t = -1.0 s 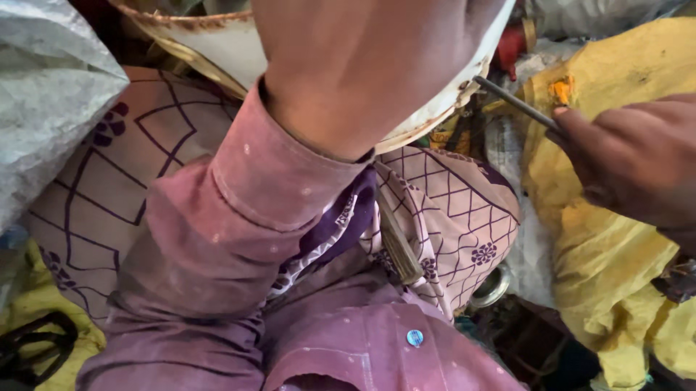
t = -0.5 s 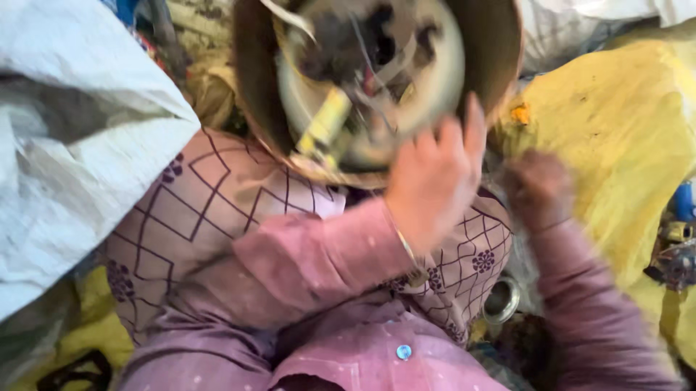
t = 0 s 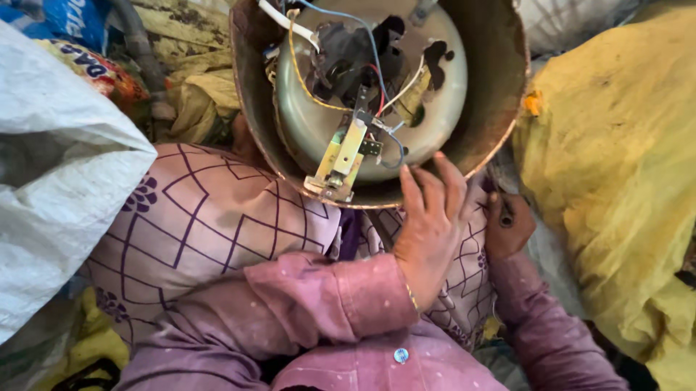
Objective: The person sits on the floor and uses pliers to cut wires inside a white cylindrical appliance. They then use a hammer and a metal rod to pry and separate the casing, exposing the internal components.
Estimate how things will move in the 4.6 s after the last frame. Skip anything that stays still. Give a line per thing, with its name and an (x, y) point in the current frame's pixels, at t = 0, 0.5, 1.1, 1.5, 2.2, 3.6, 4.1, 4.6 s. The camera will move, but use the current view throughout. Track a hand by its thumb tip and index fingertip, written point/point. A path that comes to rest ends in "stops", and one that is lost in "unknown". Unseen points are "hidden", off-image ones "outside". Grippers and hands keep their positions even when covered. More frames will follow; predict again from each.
white cylindrical appliance with wires: (377, 87) (380, 103) (380, 103) (380, 103) (385, 86) (386, 91) (387, 89) (391, 80)
metal rod with hex socket: (500, 201) (494, 220) (494, 217) (492, 214) (491, 210) (494, 210) stops
left hand: (450, 215)/(466, 164) (480, 307)/(469, 298) (472, 307)/(463, 304) (479, 314)/(472, 311) (385, 133)/(377, 132) (404, 123)/(395, 114) (394, 106)/(389, 104) (394, 97)/(390, 95)
right hand: (493, 197)/(497, 200) (483, 209)/(489, 203) (481, 207)/(486, 194) (480, 202)/(486, 189) (479, 198)/(485, 201) (481, 197)/(487, 203) stops

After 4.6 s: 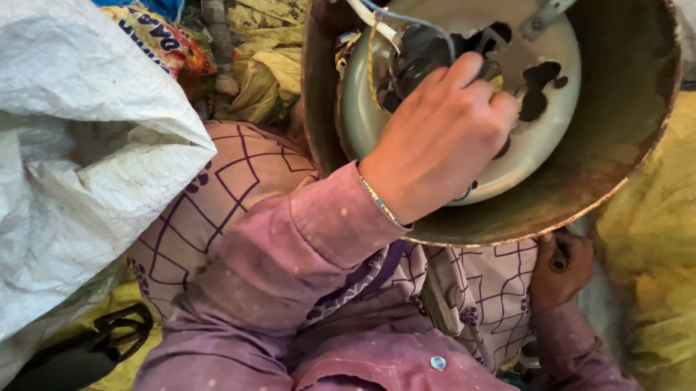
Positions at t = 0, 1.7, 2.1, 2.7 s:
white cylindrical appliance with wires: (481, 98) hidden (473, 64) (437, 134)
metal rod with hex socket: (557, 252) (545, 239) (534, 219) (537, 212)
right hand: (544, 233)/(549, 242) (539, 234)/(546, 245) (530, 228)/(541, 234) (542, 228)/(546, 231)

